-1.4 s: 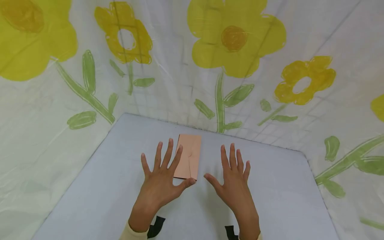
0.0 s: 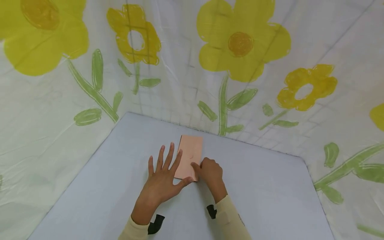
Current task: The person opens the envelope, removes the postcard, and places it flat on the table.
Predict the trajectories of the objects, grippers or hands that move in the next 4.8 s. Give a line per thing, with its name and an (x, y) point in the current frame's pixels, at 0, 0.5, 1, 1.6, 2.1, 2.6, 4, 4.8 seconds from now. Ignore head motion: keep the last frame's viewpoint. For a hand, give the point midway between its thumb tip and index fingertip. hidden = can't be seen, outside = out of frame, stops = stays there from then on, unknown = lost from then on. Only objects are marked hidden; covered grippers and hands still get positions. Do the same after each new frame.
pink envelope: (189, 157) (190, 158) (195, 154) (205, 158) (207, 159) (210, 160) (214, 164) (206, 164)
left hand: (183, 165) (178, 158) (176, 151) (193, 155) (195, 159) (201, 164) (202, 168) (192, 164)
right hand: (194, 168) (194, 165) (204, 163) (216, 174) (215, 171) (224, 156) (226, 156) (235, 156)

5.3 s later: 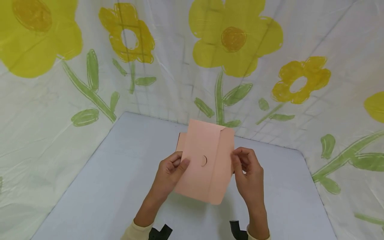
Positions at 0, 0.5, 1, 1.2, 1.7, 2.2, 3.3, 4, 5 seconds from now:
pink envelope: (201, 161) (203, 157) (203, 155) (203, 155) (202, 155) (203, 156) (193, 152) (181, 148) (181, 149)
green postcard with three lines of small characters: hidden hidden hidden hidden hidden hidden (216, 154) (236, 156) (225, 162)
left hand: (188, 160) (190, 159) (190, 159) (189, 159) (189, 159) (189, 160) (178, 154) (167, 151) (167, 152)
right hand: (232, 155) (221, 158) (214, 161) (213, 163) (210, 164) (210, 164) (228, 164) (246, 165) (234, 169)

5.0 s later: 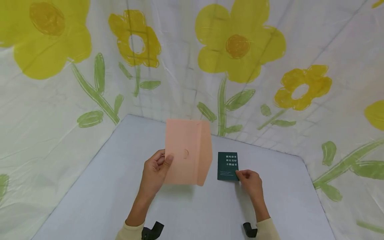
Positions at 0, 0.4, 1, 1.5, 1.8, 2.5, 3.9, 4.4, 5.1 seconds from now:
pink envelope: (185, 152) (185, 153) (185, 154) (189, 155) (194, 157) (204, 161) (210, 165) (201, 166) (162, 172)
left hand: (171, 154) (171, 154) (171, 155) (175, 157) (181, 159) (194, 162) (195, 160) (194, 165) (157, 167)
right hand: (236, 174) (236, 175) (235, 177) (227, 165) (218, 161) (212, 167) (214, 172) (207, 172) (203, 173)

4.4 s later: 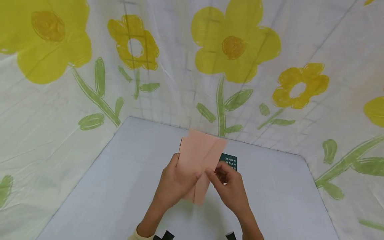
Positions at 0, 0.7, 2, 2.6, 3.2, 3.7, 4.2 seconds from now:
pink envelope: (199, 165) (161, 172) (135, 180) (136, 180) (134, 182) stops
pink envelope: (178, 152) (178, 152) (178, 152) (178, 152) (177, 156) (186, 158) hidden
left hand: (192, 165) (156, 167) (130, 175) (134, 169) (152, 168) (160, 166) (178, 159)
right hand: (205, 171) (201, 173) (203, 170) (198, 168) (197, 173) (203, 174) (206, 177)

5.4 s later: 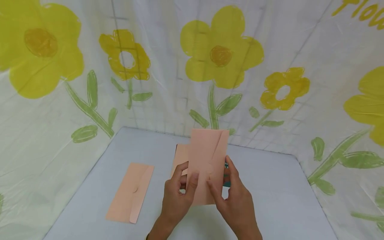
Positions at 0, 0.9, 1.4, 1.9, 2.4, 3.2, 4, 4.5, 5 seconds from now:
left hand: (195, 170) (196, 172) (195, 172) (190, 170) (187, 168) (185, 168) (189, 172) (192, 175) (189, 172)
right hand: (215, 171) (215, 172) (215, 172) (219, 171) (228, 169) (230, 172) (217, 176) (213, 181) (217, 181)

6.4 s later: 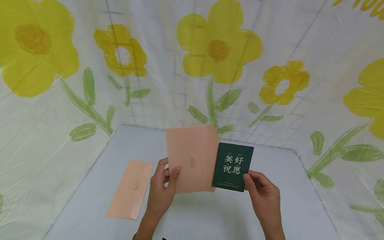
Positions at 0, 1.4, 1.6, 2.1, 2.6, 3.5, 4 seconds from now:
pink envelope: (191, 160) (183, 159) stops
green postcard with four large characters: (232, 167) (247, 171) (245, 171) stops
left hand: (176, 165) (168, 165) stops
right hand: (243, 173) (255, 173) (254, 174) (253, 174) (252, 174) stops

